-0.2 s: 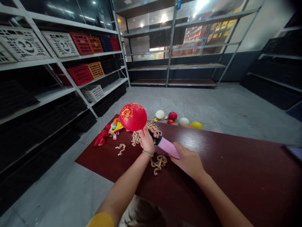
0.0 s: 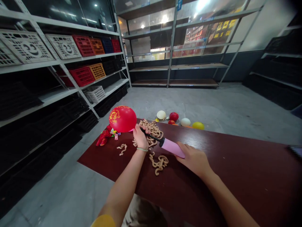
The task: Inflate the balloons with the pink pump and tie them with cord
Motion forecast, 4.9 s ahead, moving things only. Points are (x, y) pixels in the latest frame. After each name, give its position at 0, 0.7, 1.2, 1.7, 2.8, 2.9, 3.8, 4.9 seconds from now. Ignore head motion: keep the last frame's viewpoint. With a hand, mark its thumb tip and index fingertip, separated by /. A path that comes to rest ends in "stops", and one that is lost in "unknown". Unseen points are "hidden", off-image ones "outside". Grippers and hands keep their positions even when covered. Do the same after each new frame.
red balloon with gold print: (123, 119) (128, 120) (126, 122) (115, 121) (127, 118) (132, 116) (130, 116) (114, 118)
pink hand pump: (171, 147) (167, 147) (170, 148) (173, 146) (167, 148) (166, 146) (165, 145) (169, 146)
left hand: (139, 124)/(141, 128) (144, 124)/(146, 129) (141, 125)/(144, 129) (131, 123)/(135, 127) (141, 124)/(143, 129) (146, 125)/(148, 130) (146, 124)/(146, 129) (134, 120)/(137, 126)
right hand: (178, 153)/(177, 144) (174, 154)/(173, 144) (175, 154)/(175, 145) (179, 152)/(178, 144) (172, 155)/(173, 147) (170, 155)/(172, 146) (171, 153)/(171, 144) (177, 152)/(175, 143)

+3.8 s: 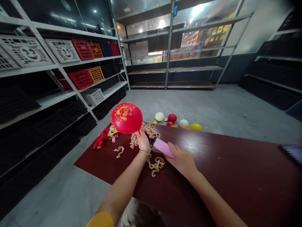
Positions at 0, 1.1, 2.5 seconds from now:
red balloon with gold print: (127, 119) (111, 120) (123, 121)
left hand: (143, 126)/(143, 131) (131, 122)/(134, 128) (141, 126)/(144, 131)
right hand: (168, 154)/(168, 146) (174, 153)/(172, 144) (171, 154)/(170, 144)

